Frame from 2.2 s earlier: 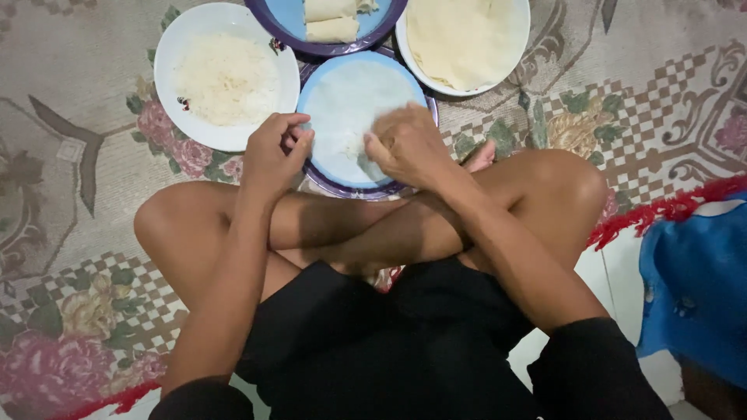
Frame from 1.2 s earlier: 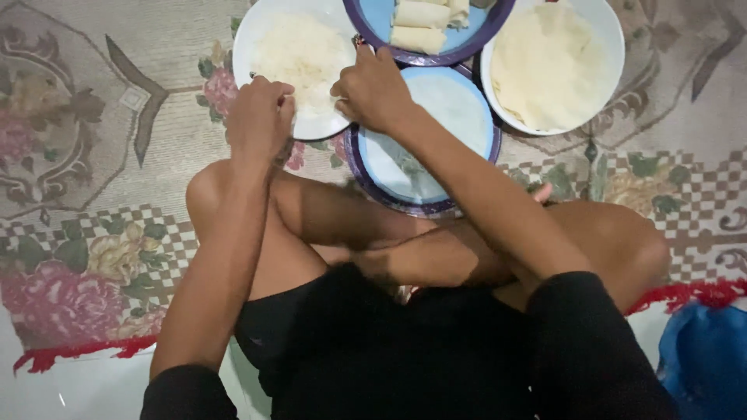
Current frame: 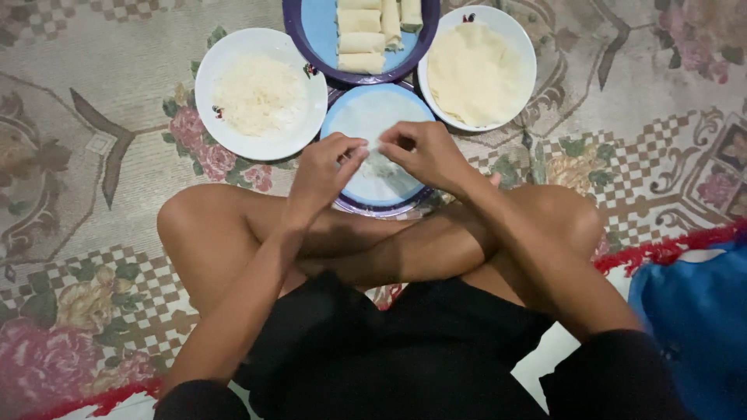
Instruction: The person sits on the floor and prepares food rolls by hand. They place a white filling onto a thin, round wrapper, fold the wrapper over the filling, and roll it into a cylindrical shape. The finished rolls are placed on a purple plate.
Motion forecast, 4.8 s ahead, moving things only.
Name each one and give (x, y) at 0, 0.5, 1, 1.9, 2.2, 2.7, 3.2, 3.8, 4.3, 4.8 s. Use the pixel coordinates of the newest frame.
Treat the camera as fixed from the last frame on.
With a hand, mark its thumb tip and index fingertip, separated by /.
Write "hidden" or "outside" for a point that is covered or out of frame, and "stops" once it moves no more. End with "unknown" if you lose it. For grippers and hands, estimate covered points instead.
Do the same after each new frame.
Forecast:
left hand: (368, 150)/(370, 142) (364, 157)/(362, 152) (366, 160)/(372, 152) (379, 167)/(384, 148) (379, 172)/(377, 169) (376, 165)/(386, 147) (375, 165)/(377, 156) (372, 173)/(373, 167) (378, 176)/(371, 176) (377, 173)/(370, 175)
right hand: (383, 146)/(376, 146) (393, 162)/(383, 157) (394, 166)/(390, 153) (384, 167)/(380, 166) (395, 163)/(389, 163) (392, 155)/(387, 150) (391, 163)/(387, 164) stops

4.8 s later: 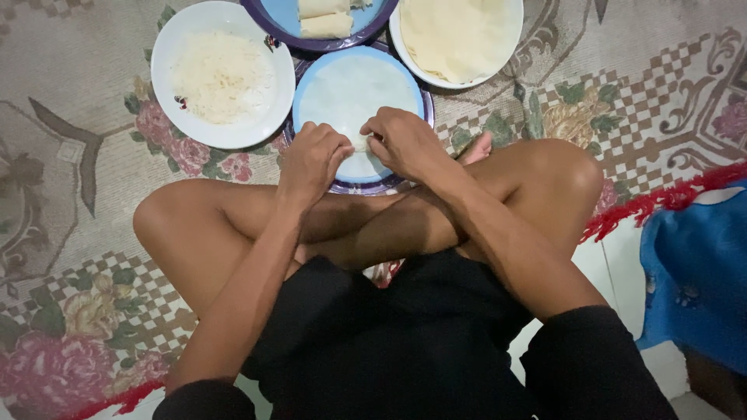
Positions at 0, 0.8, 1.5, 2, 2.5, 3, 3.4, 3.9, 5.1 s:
left hand: (354, 147)/(347, 151) (350, 149)/(343, 132) (352, 156)/(345, 135) (352, 150)/(347, 133) (350, 144)/(344, 147) (345, 157)/(335, 138) (340, 146)/(340, 138) (330, 139)/(337, 141) (236, 99)/(229, 72)
right hand: (371, 137)/(367, 136) (369, 147)/(365, 136) (368, 149)/(361, 133) (367, 141)/(365, 133) (365, 132)/(368, 137) (376, 142)/(371, 138) (375, 133)/(370, 128) (366, 138)/(361, 138) (236, 85)/(236, 96)

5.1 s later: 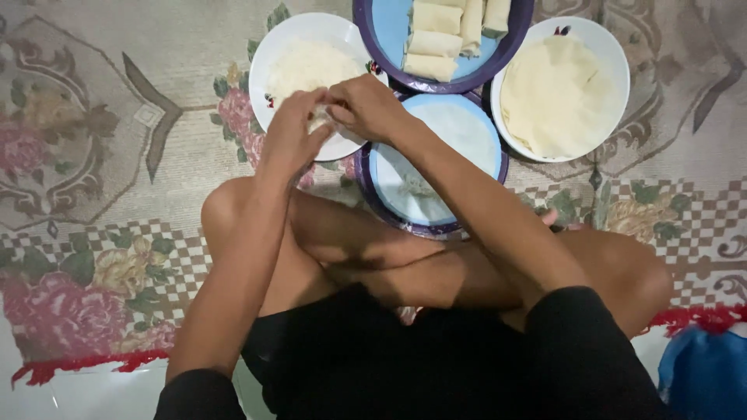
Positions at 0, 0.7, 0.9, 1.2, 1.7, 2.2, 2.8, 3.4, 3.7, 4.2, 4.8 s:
pinch of shredded white filling: (321, 113) (350, 126) (386, 152) (435, 193) hidden hidden hidden hidden hidden hidden hidden
left hand: (333, 123)/(334, 96) (343, 132)/(343, 123) (379, 156)/(380, 150) (427, 196)/(428, 193) (424, 198)/(431, 187) (428, 194)/(425, 194) (430, 194)/(428, 197) (414, 200)/(421, 178) (411, 194)/(424, 183) (412, 192)/(405, 191) (417, 191)/(408, 192)
right hand: (334, 106)/(329, 115) (360, 126)/(361, 124) (396, 156)/(400, 153) (447, 193)/(447, 193) (442, 196)/(448, 192) (439, 200)/(437, 198) (449, 191)/(442, 192) (449, 199)/(447, 184) (459, 193)/(450, 182) (424, 202)/(420, 194) (428, 200)/(425, 201)

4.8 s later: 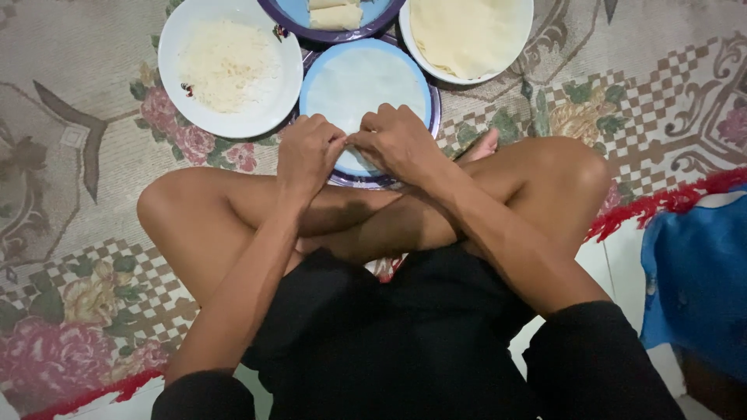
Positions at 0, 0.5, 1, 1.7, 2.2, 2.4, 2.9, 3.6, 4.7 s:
left hand: (348, 137)/(340, 141) (352, 139)/(352, 133) (357, 135)/(347, 137) (356, 138)/(350, 140) (348, 135)/(360, 103) (356, 135)/(359, 109) (357, 134)/(358, 135) (358, 134)/(351, 139) (310, 127)/(319, 127)
right hand: (360, 142)/(358, 146) (384, 136)/(381, 130) (378, 140)/(378, 124) (382, 129)/(380, 126) (374, 129)/(372, 126) (377, 129)/(377, 134) (370, 125)/(386, 137) (375, 124)/(386, 132) (352, 114)/(342, 101)

